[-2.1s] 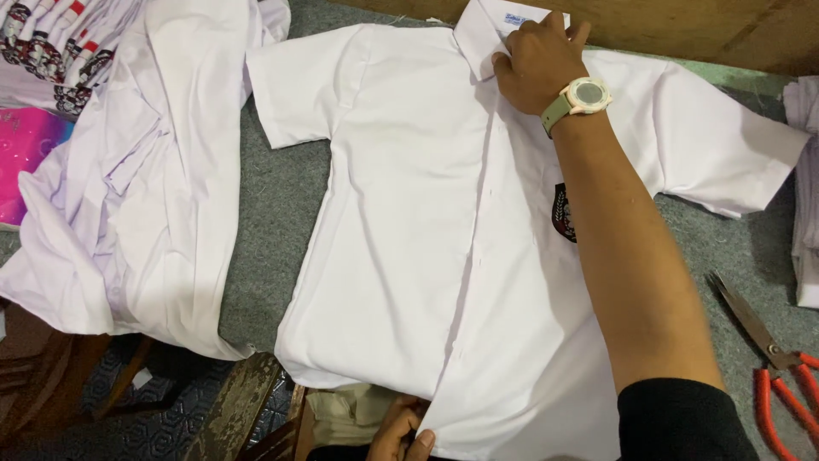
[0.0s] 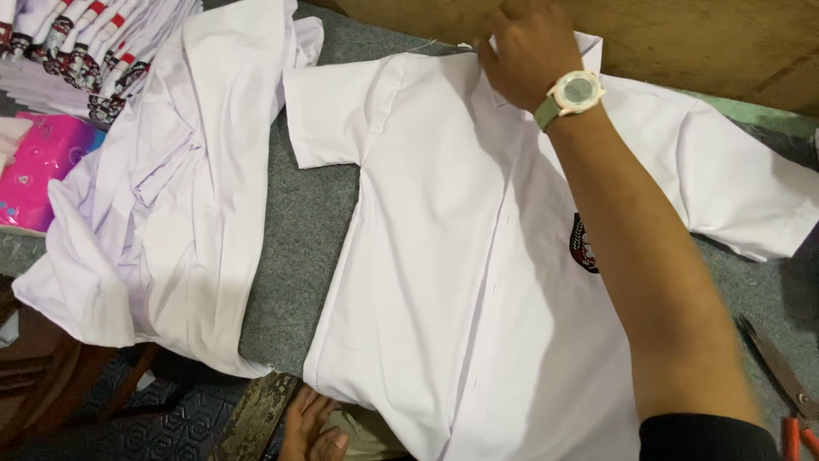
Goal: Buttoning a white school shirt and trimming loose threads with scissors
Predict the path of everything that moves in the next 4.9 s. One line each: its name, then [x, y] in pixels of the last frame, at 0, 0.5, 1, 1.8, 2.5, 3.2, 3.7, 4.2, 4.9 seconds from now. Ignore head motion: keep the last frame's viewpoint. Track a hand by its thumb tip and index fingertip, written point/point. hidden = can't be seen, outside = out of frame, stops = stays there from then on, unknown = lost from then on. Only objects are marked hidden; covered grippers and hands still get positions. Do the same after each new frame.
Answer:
white short-sleeved school shirt: [499, 256] [507, 253] [512, 244] [500, 230] [516, 242] [503, 244] [493, 245] [489, 243] [497, 240]
right hand: [481, 36]/[493, 33] [420, 50]/[434, 49] [384, 51]/[401, 45] [344, 47]/[339, 37] [411, 29]/[439, 54] [446, 42]/[438, 32] [573, 94]/[570, 60] [612, 90]/[619, 80] [609, 69]/[611, 66]

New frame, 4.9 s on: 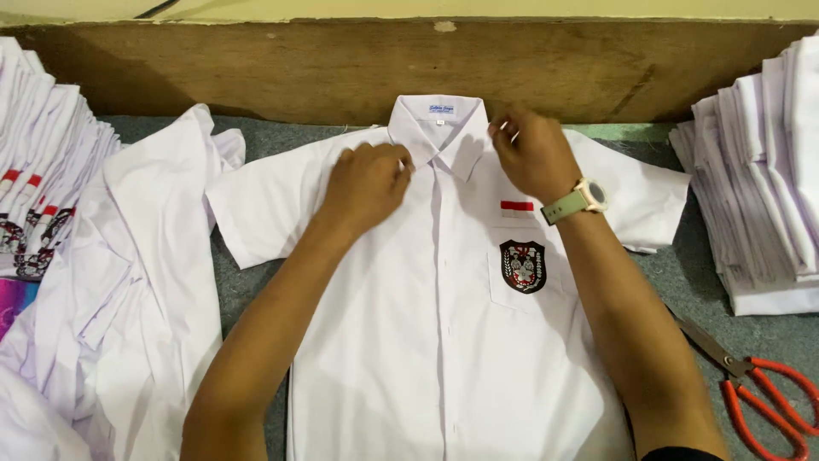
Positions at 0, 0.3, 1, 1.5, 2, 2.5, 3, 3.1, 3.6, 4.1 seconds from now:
left hand: [408, 171]/[405, 169] [429, 224]/[438, 212] [438, 216]/[440, 203] [435, 211]/[436, 206] [439, 209]/[440, 205] [439, 211]/[439, 204] [438, 208]/[440, 204] [439, 208]/[440, 203] [433, 209]/[440, 203] [434, 203]/[441, 201]
right hand: [493, 132]/[494, 128] [449, 201]/[455, 204] [452, 206]/[453, 209] [453, 204]/[452, 208] [454, 201]/[451, 208] [451, 204]/[453, 208] [452, 202]/[452, 207] [451, 203]/[452, 208] [457, 206]/[454, 211] [448, 215]/[451, 211]

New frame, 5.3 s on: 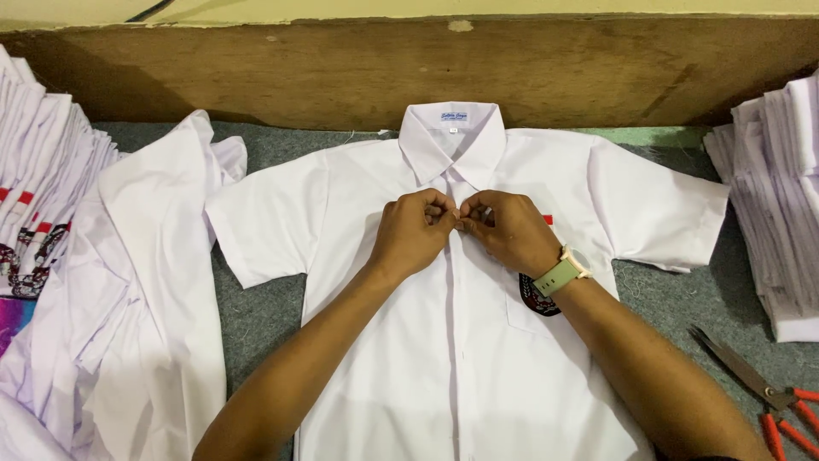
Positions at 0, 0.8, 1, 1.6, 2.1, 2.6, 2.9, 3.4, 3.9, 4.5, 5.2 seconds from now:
left hand: [452, 213]/[455, 212] [448, 208]/[451, 211] [445, 212]/[450, 215] [439, 218]/[437, 193] [471, 302]/[448, 328] [475, 312]/[456, 334] [487, 364]/[442, 390] unknown
right hand: [461, 227]/[466, 218] [462, 225]/[464, 216] [458, 227]/[462, 220] [469, 216]/[466, 211] [430, 150]/[444, 140] [412, 140]/[437, 144] [409, 137]/[440, 147] [409, 136]/[442, 148] [437, 119]/[462, 124] [448, 150]/[457, 142] [467, 287]/[472, 291]

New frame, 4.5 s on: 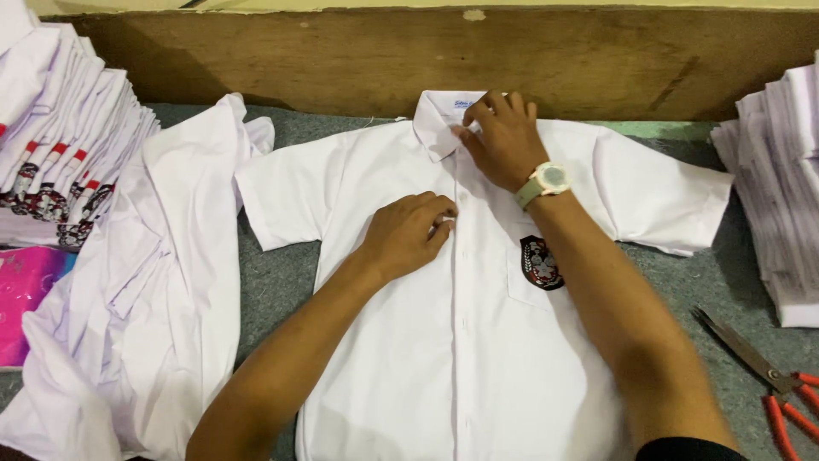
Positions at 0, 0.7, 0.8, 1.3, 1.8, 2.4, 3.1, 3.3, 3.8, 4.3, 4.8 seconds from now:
left hand: [445, 225]/[451, 217] [455, 263]/[461, 247] [456, 263]/[462, 249] [460, 257]/[463, 256] [465, 257]/[462, 253] [466, 254]/[468, 250] [464, 254]/[468, 249] stops
right hand: [462, 135]/[471, 128] [474, 260]/[479, 266] [475, 259]/[480, 266] [478, 253]/[487, 264] [480, 254]/[491, 261] [481, 249]/[478, 260] [482, 250]/[478, 259] [483, 250]/[479, 259] [486, 257]/[479, 258] [476, 264]/[479, 255] [477, 266]/[478, 255]

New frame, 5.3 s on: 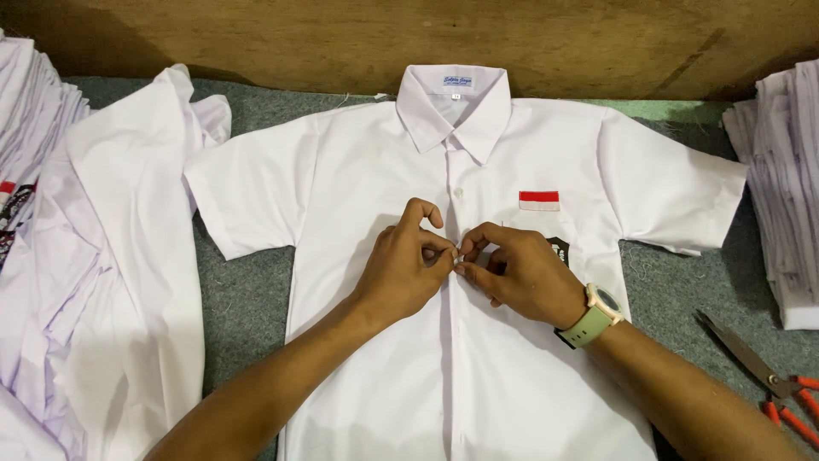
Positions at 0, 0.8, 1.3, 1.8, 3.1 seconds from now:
left hand: [447, 258]/[440, 233] [448, 254]/[431, 231] [449, 254]/[435, 232] [448, 264]/[446, 240] [476, 419]/[486, 418]
right hand: [469, 272]/[469, 258] [465, 264]/[470, 267] [470, 262]/[471, 271] [468, 261]/[466, 271] [407, 103]/[435, 101]

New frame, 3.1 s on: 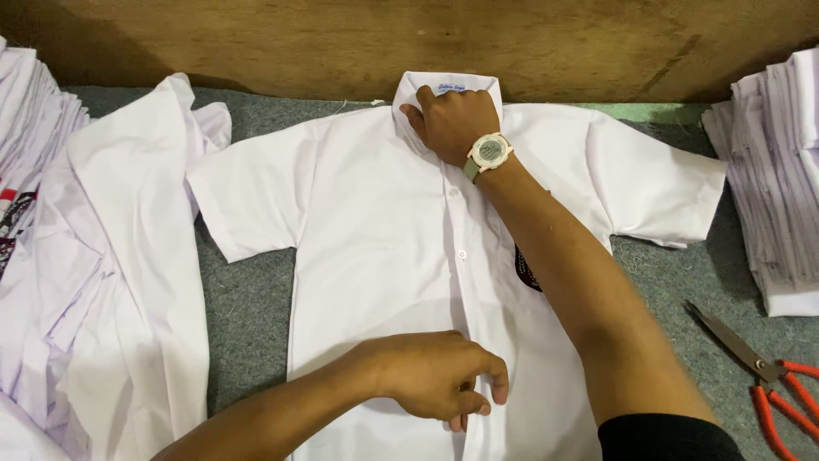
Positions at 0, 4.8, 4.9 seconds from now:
right hand: [406, 107]/[433, 105] [479, 289]/[470, 285] [474, 328]/[462, 323]

